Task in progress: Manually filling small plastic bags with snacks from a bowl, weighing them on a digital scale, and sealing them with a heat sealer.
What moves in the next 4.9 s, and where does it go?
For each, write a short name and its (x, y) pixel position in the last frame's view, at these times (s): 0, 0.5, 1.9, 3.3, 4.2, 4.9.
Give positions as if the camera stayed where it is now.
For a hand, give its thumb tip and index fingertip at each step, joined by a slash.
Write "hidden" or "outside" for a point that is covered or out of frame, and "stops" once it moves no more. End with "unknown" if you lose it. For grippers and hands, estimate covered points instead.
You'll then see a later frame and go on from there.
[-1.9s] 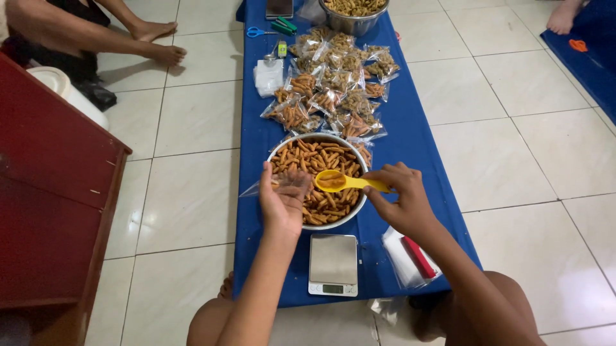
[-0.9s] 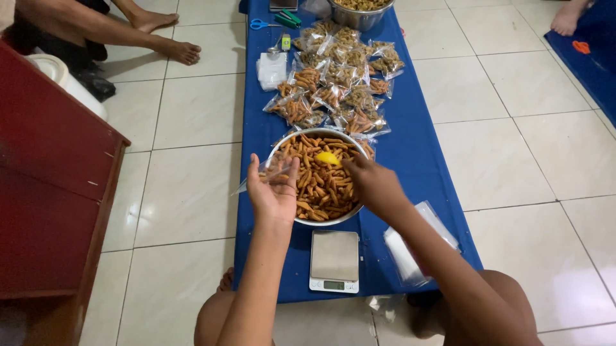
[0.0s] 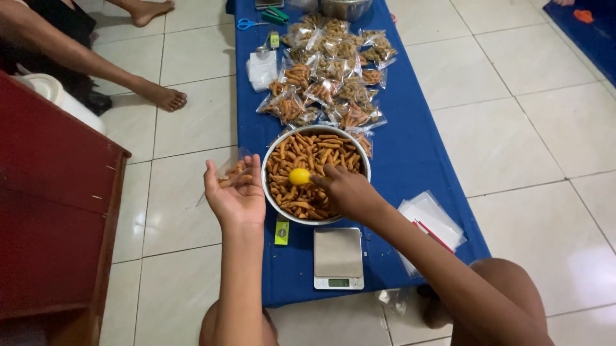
yellow plastic scoop: (307, 178) (344, 191) (335, 208) (346, 181) (316, 181) (322, 189)
small clear plastic bag of snack sticks: (234, 175) (241, 178) (248, 182) (271, 187) (289, 190) (256, 199)
left hand: (206, 160)/(227, 175) (214, 162)/(234, 180) (224, 165)/(238, 179) (251, 167)/(265, 182) (275, 170)/(283, 180) (231, 187)/(250, 192)
right hand: (330, 190)/(314, 177) (365, 198)/(357, 194) (350, 217)/(354, 215) (356, 186)/(359, 182) (340, 189)/(330, 185) (345, 202)/(332, 193)

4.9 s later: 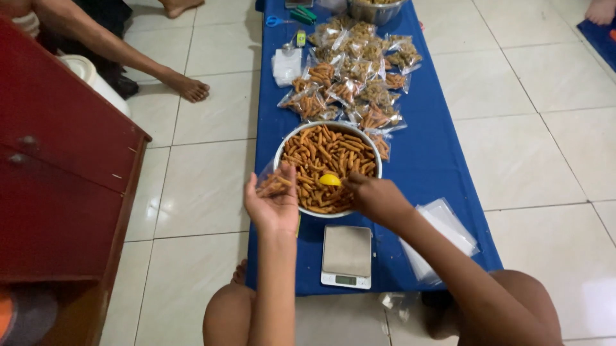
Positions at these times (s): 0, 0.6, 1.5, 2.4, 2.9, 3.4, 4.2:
yellow plastic scoop: (336, 181) (358, 158) (341, 179) (335, 167) (337, 155) (354, 184) (363, 167)
small clear plastic bag of snack sticks: (272, 185) (267, 184) (287, 185) (300, 175) (303, 177) stops
left hand: (251, 170)/(268, 178) (244, 169)/(260, 180) (265, 169)/(276, 183) (278, 158)/(290, 169) (282, 168)/(300, 169) (269, 171)/(291, 169) (276, 169)/(293, 173)
right hand: (357, 194)/(345, 186) (365, 172)/(366, 165) (346, 184)/(347, 187) (352, 170)/(336, 158) (364, 163)/(349, 156) (359, 191)/(370, 186) (385, 168)/(374, 158)

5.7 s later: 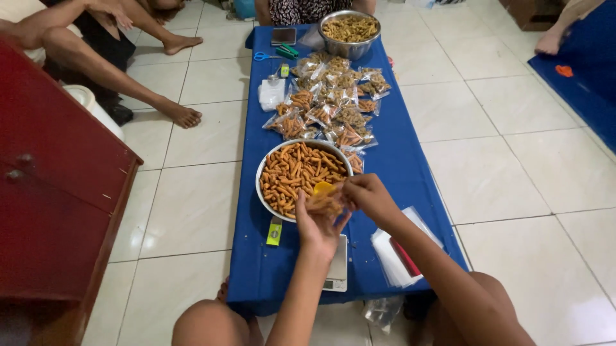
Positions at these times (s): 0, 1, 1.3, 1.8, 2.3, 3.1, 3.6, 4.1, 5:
yellow plastic scoop: (326, 188) (339, 190) stops
small clear plastic bag of snack sticks: (323, 204) (355, 251) (353, 246) (353, 244) (357, 239) (335, 246) (331, 253) stops
left hand: (300, 186)/(322, 191) (354, 254)/(345, 213) (349, 244)/(353, 243) (340, 228)/(347, 223) (346, 232)/(349, 228) (322, 238)/(328, 233) (314, 253)/(315, 246) (314, 244)/(302, 228) (302, 254)/(293, 238)
right hand: (341, 188)/(344, 202) (365, 230)/(388, 241) (372, 234)/(369, 235) (347, 266)/(349, 268) (347, 248)/(346, 247) (362, 236)/(350, 213) (410, 236)/(402, 222) (418, 260)/(408, 247) (404, 264)/(400, 245)

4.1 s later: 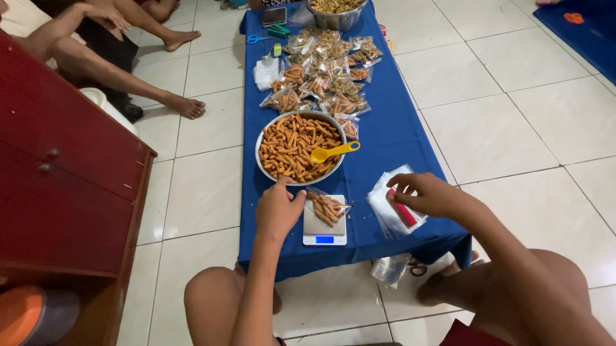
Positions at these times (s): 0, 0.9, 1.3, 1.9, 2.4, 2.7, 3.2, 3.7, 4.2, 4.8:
small clear plastic bag of snack sticks: (327, 208) (327, 208) (327, 208) (326, 206) (335, 191) (334, 186) (330, 182) (325, 142) (317, 133) (311, 137)
left hand: (303, 194)/(293, 183) (297, 207)/(288, 195) (298, 209)/(290, 195) (308, 204)/(306, 199) (321, 193)/(327, 190) (319, 177)/(320, 175) (313, 177)/(316, 165) (288, 151)/(284, 143) (286, 147)/(275, 141) (279, 149)/(269, 143)
right hand: (397, 197)/(390, 189) (389, 207)/(387, 193) (388, 207)/(385, 193) (358, 216)/(357, 195) (329, 218)/(338, 189) (335, 208)/(339, 192) (337, 203)/(339, 177) (320, 157)/(329, 161) (322, 148)/(335, 153) (322, 149)/(332, 152)

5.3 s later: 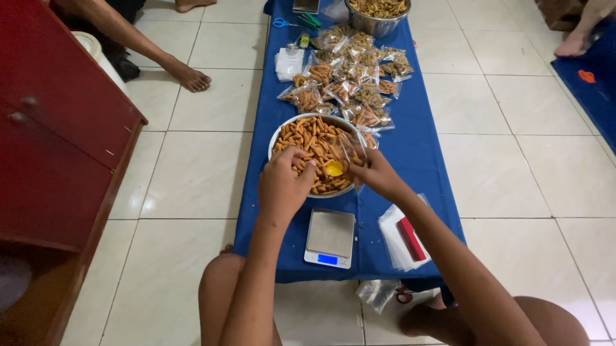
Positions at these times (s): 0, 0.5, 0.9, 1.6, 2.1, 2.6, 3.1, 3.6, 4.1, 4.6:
small clear plastic bag of snack sticks: (349, 154) (359, 220) (339, 232) (338, 233) (338, 233) (338, 233) (338, 233) (351, 230) (375, 208) (359, 159)
left hand: (309, 164)/(303, 156) (342, 210)/(342, 189) (316, 221)/(316, 214) (299, 219)/(294, 205) (307, 219)/(306, 204) (307, 217)/(307, 203) (312, 220)/(312, 208) (342, 218)/(347, 220) (364, 194)/(367, 195) (305, 149)/(313, 151)
right hand: (350, 169)/(343, 164) (350, 243)/(357, 195) (388, 237)/(387, 198) (412, 235)/(411, 213) (411, 230)/(413, 210) (412, 228)/(412, 208) (401, 236)/(406, 217) (354, 257)/(356, 206) (357, 224)/(368, 210) (353, 168)/(363, 183)

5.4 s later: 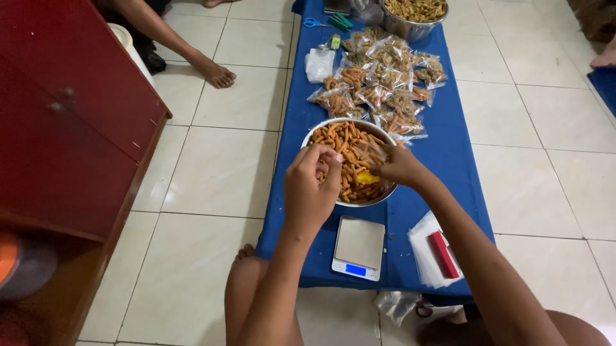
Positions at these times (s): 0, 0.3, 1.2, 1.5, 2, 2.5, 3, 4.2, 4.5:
small clear plastic bag of snack sticks: (371, 155) (367, 159) (368, 245) (377, 250) (383, 254) (383, 254) (384, 256) (449, 259) (457, 258)
left hand: (337, 158)/(337, 159) (335, 155)/(334, 157) (341, 219)/(333, 209) (336, 225)/(328, 210) (341, 232)/(337, 216) (345, 235)/(347, 229) (357, 240)/(345, 237) (440, 250)/(419, 221) (422, 225)/(419, 224)
right hand: (368, 175)/(378, 164) (375, 171)/(378, 168) (370, 262)/(369, 235) (383, 263)/(379, 218) (428, 273)/(425, 236) (427, 270)/(428, 237) (421, 272)/(419, 241) (456, 225)/(449, 228) (474, 225)/(467, 228)

